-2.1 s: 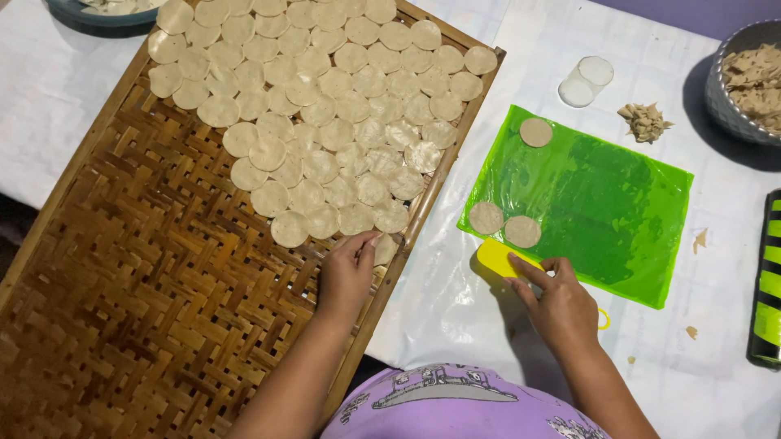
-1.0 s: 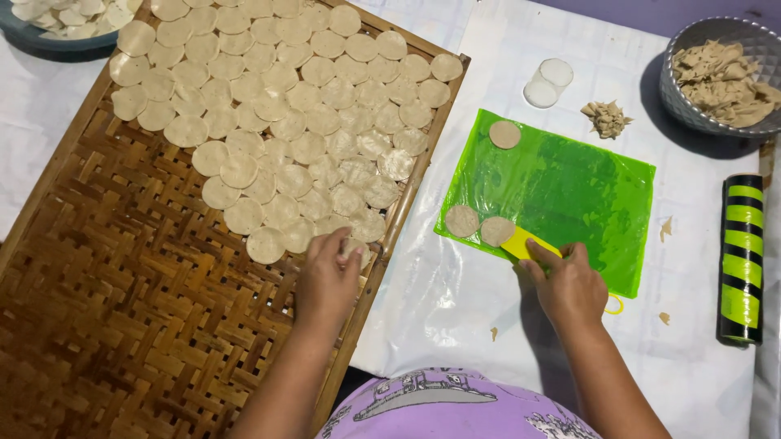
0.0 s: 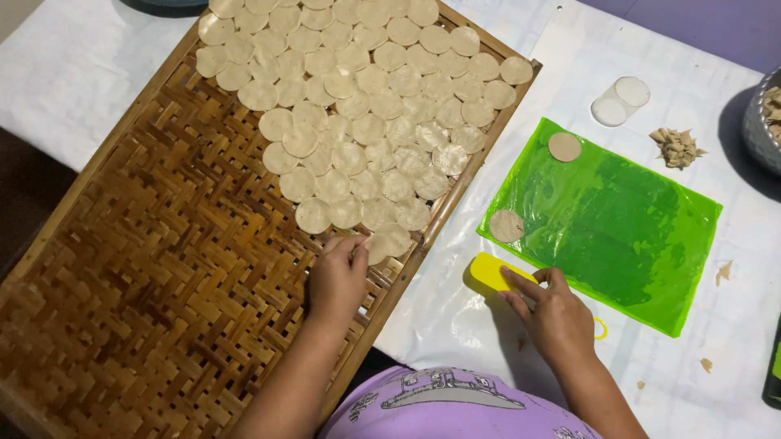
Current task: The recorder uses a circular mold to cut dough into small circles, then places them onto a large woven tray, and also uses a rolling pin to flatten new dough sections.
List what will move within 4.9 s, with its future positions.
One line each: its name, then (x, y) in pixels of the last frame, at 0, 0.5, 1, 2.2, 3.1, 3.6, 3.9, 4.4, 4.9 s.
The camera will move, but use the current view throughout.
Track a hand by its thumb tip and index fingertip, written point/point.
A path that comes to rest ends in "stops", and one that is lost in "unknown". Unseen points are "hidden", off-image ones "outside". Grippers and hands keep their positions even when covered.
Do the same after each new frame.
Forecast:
yellow plastic spatula: (515, 283) (552, 271) (544, 248) (494, 256) (578, 183) (460, 237) (464, 237) (448, 253) (446, 252)
large woven bamboo tray: (250, 219) (250, 219) (250, 219) (250, 219) (250, 219) (250, 219) (250, 219) (250, 219) (261, 208)
small dough circle: (376, 248) (354, 241) hidden (342, 245) stops
small dough circle: (505, 226) (505, 226) (498, 228) (275, 218) (263, 218) stops
small dough circle: (564, 146) (564, 146) (564, 146) (564, 146) (557, 145) (411, 209) (316, 205) (242, 183) (337, 66)
left hand: (364, 248)/(363, 245) (346, 235)/(345, 225) (374, 238)/(372, 217) (261, 219)/(265, 212) (326, 208)/(320, 189) (396, 216)/(395, 213) (310, 209)/(309, 196) (234, 186)/(235, 175) (187, 95)/(176, 82)
right hand: (505, 295)/(509, 277) (540, 284)/(545, 266) (531, 259)/(535, 240) (488, 269)/(492, 248) (566, 186)/(580, 168) (457, 253)/(452, 227) (461, 251)/(457, 226) (446, 267)/(445, 240) (441, 265)/(432, 250)

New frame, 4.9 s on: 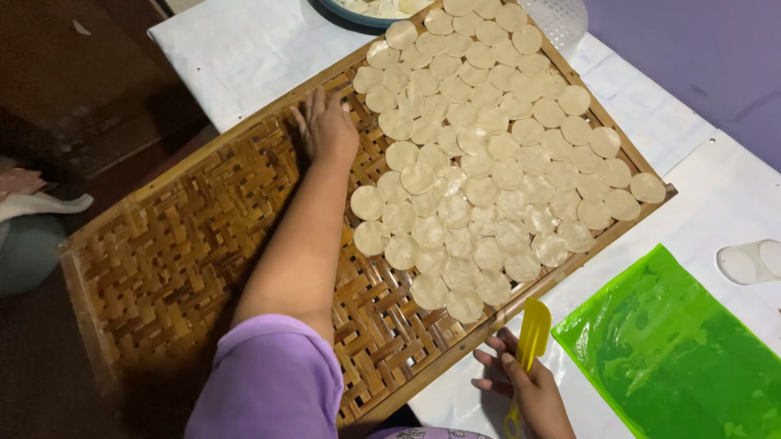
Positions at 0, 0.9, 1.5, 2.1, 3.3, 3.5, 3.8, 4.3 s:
yellow plastic spatula: (527, 351) (561, 330) (574, 317) outside outside stops
large woven bamboo tray: (356, 226) (367, 213) (377, 211) (372, 172) stops
left hand: (343, 109)/(337, 94) (329, 39)/(317, 55) (364, 57)/(337, 53) (574, 374)/(578, 317) (608, 387)/(611, 335) (610, 384)/(610, 333) stops
right hand: (510, 356)/(501, 335) (537, 345)/(537, 315) (557, 341)/(552, 307) outside outside outside outside outside

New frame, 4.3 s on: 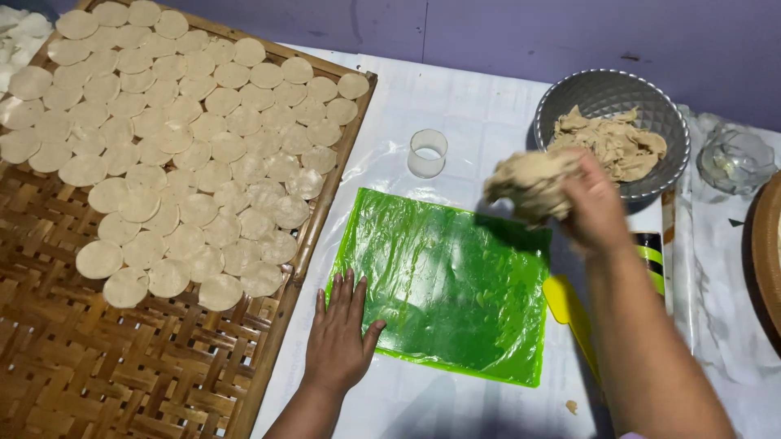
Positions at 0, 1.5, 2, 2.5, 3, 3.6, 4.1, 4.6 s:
green and black striped rolling pin: (650, 268) (650, 268) (650, 268) (650, 268) (660, 312) (462, 272) (447, 277) (447, 270)
large piece of beige dough: (532, 184) (450, 263) (459, 261) (467, 251) (455, 263) (440, 277) (445, 271) (444, 278)
small lump of beige dough: hidden hidden hidden (553, 232) (568, 252) stops
left hand: (381, 319)/(359, 278) (454, 300)/(456, 236) (463, 278)/(463, 249) (472, 272)/(462, 244) (515, 267)/(496, 216) (429, 227)/(428, 194) (410, 249)/(404, 215) (417, 230)/(406, 202)
right hand: (558, 181)/(556, 152) (460, 288)/(457, 244) (476, 271)/(476, 255) (546, 242)/(577, 226) (635, 325)/(681, 328) (463, 286)/(473, 256) (473, 264)/(497, 237) (471, 236)/(498, 211)

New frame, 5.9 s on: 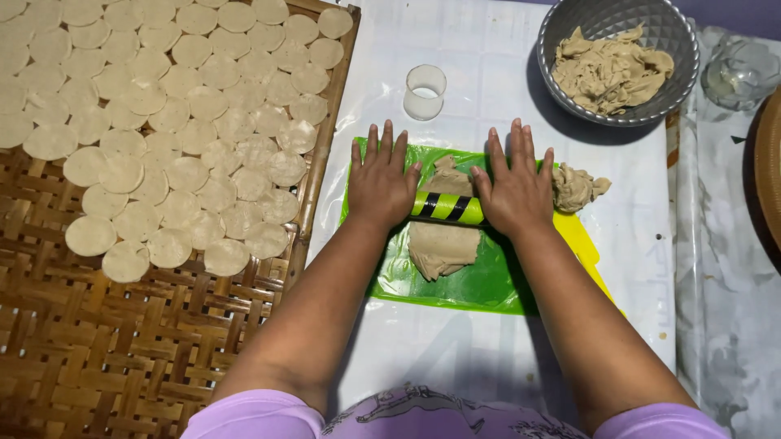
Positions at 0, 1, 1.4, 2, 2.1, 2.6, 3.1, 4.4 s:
green and black striped rolling pin: (448, 207) (443, 270) (441, 242) (443, 226) (437, 239) (447, 245) (441, 256) (441, 310)
large piece of beige dough: (444, 224) (447, 230) (443, 222) (445, 218) (442, 219) (448, 219) (443, 233) (447, 257)
left hand: (419, 161)/(404, 135) (420, 278)/(406, 241) (407, 207)/(403, 185) (398, 194)/(400, 159) (398, 213)/(399, 181) (413, 194)/(397, 157) (402, 220)/(396, 189) (401, 294)/(397, 253)
right hand: (474, 165)/(491, 132) (463, 280)/(491, 236) (471, 202)/(479, 174) (470, 187)/(486, 156) (468, 212)/(481, 182) (486, 191)/(501, 164) (474, 216)/(489, 186) (484, 295)/(504, 261)

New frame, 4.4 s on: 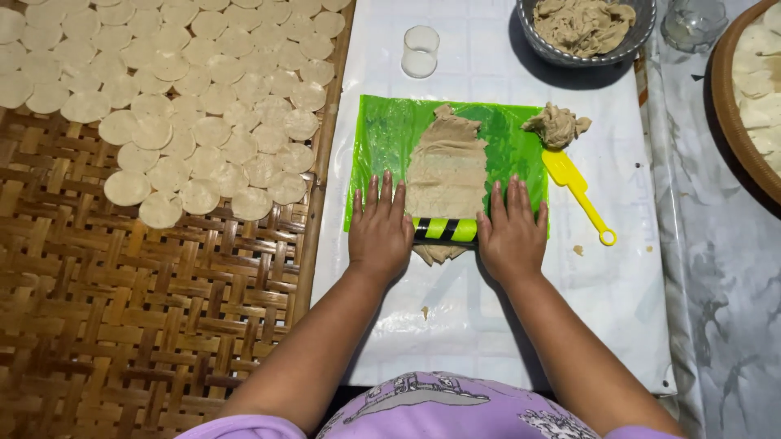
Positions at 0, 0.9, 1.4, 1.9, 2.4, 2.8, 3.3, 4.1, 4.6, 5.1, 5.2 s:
green and black striped rolling pin: (444, 229) (438, 239) (442, 181) (445, 142) (439, 117) (440, 84) (449, 70) (453, 77) (455, 82) (446, 60) (445, 53)
large piece of beige dough: (445, 183) (441, 196) (447, 200) (445, 204) (447, 190) (445, 180) (447, 174) stops
left hand: (407, 217)/(401, 184) (401, 248)/(399, 212) (417, 160)/(405, 131) (417, 85)/(397, 65) (409, 106)/(392, 85) (389, 64)/(372, 25) (414, 103)/(410, 69) (419, 48)/(404, 29) (420, 103)/(402, 74) (414, 28)/(394, 18) (403, 29)/(388, 13)
right hand: (480, 213)/(495, 184) (479, 256)/(492, 226) (470, 167)/(496, 141) (480, 84)/(499, 74) (468, 116)/(494, 97) (464, 40)/(482, 28) (486, 102)/(488, 78) (475, 53)/(494, 38) (468, 114)/(499, 89) (475, 103)/(485, 63) (479, 94)/(484, 67)

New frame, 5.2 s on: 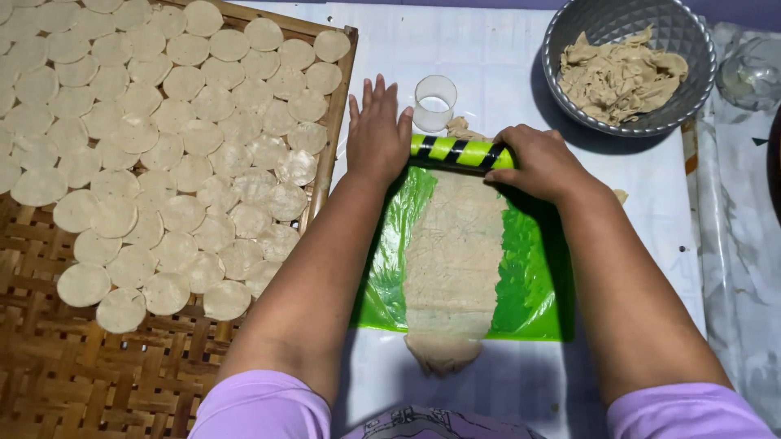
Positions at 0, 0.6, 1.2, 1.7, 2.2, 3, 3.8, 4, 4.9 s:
yellow plastic spatula: (607, 275) (607, 275) (607, 275) (607, 275) (607, 275) (527, 320) (558, 346) (555, 248) (560, 186)
green and black striped rolling pin: (454, 152) (453, 291) (452, 298) (450, 361) (671, 264) (663, 271) stops
large piece of beige dough: (454, 250) (461, 245) (457, 246) (456, 268) (454, 258) stops
left hand: (407, 110)/(390, 87) (422, 238)/(395, 196) (420, 257)/(405, 218) (413, 369)/(405, 322) (445, 411)/(453, 377) (443, 391)/(453, 374) (434, 393)/(448, 372) (433, 394)/(449, 374) (432, 388)/(444, 369)
right hand: (493, 182)/(499, 150) (485, 263)/(491, 235) (481, 265)/(498, 228) (476, 379)/(485, 336) (660, 319)/(706, 314) (532, 341)/(534, 325) (561, 356)/(556, 350) (558, 255)/(552, 251) (558, 193)/(559, 190)

